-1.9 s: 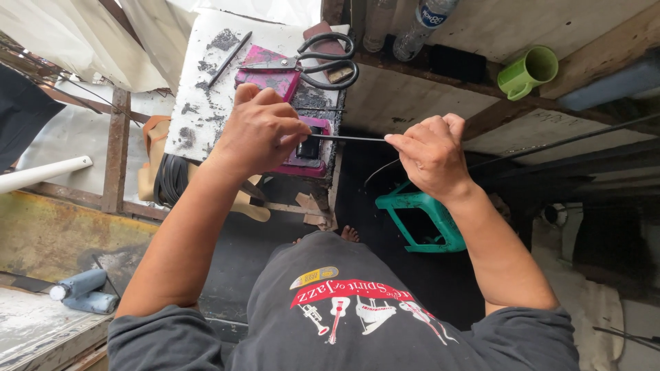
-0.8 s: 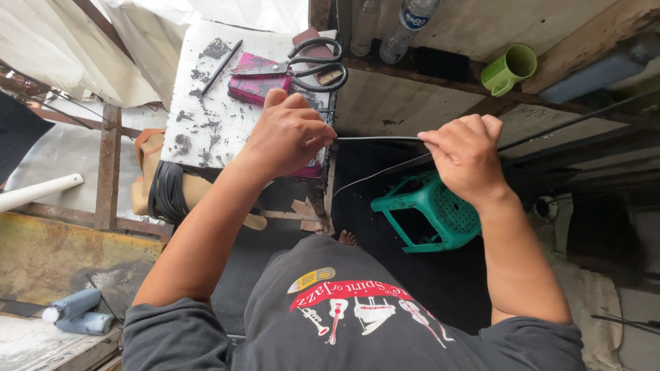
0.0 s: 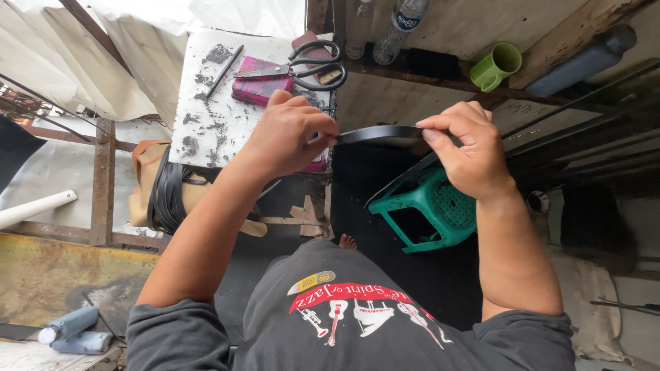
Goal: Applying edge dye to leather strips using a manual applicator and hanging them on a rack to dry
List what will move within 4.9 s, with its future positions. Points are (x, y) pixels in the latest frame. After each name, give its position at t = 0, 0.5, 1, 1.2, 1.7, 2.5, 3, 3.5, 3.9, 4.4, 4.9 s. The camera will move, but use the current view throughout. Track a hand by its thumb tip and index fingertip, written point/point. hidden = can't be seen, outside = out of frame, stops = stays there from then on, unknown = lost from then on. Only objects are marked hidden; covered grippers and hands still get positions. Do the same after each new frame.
black leather strip: (402, 131) (365, 132) (381, 134) (401, 133) (427, 156) (344, 247) (216, 334) outside outside outside outside
left hand: (335, 141)/(333, 137) (301, 134)/(304, 133) (323, 141)/(324, 138) (343, 153)/(347, 153) (362, 192)/(365, 196) (283, 274)/(288, 272) outside/(170, 370) outside outside outside outside
right hand: (425, 130)/(421, 127) (383, 130)/(380, 130) (400, 135)/(395, 135) (424, 142)/(418, 138) (446, 171)/(440, 164) (364, 250)/(359, 251) (237, 309)/(225, 319) outside outside outside unknown

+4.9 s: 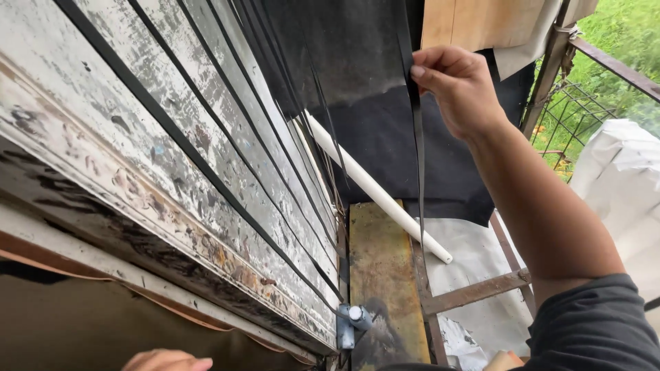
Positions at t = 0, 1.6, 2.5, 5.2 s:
black leather strip: (418, 129) (351, 26) outside (324, 75)
right hand: (413, 72)/(413, 65) outside outside (325, 49)/(314, 60)

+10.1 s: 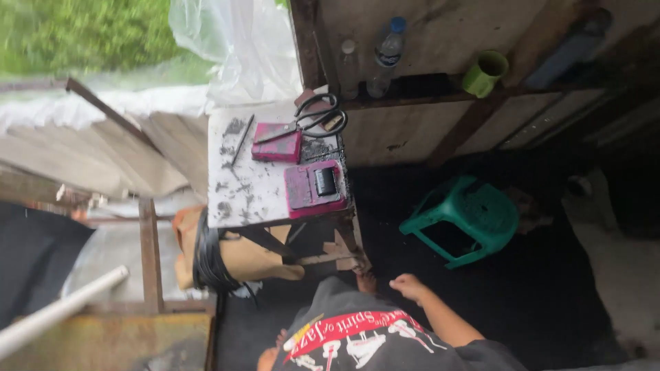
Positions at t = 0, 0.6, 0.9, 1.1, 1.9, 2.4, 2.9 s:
stained pink applicator lid: (301, 185) (301, 185) (309, 187) (311, 189) (300, 198) (321, 196) (327, 189)
right hand: (389, 283)/(392, 286) (350, 193)/(340, 150) (319, 200)/(309, 159) (320, 200)/(310, 161) (315, 205)/(313, 168) (318, 199)/(313, 163) (321, 200)/(313, 163)

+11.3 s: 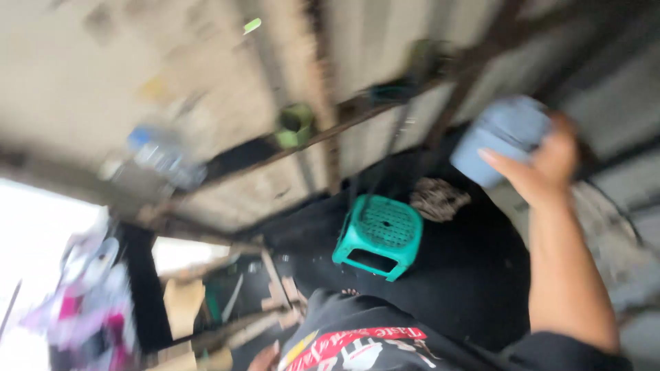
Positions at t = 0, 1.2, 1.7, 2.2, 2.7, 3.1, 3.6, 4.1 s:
blue-grey dye bottle: (500, 139) outside outside outside outside outside outside outside
left hand: (283, 364)/(286, 362) outside outside outside outside outside outside outside
right hand: (486, 155)/(529, 121) outside/(209, 346) outside/(178, 361) outside outside/(98, 368) outside/(73, 348) outside/(69, 347) outside/(66, 368)

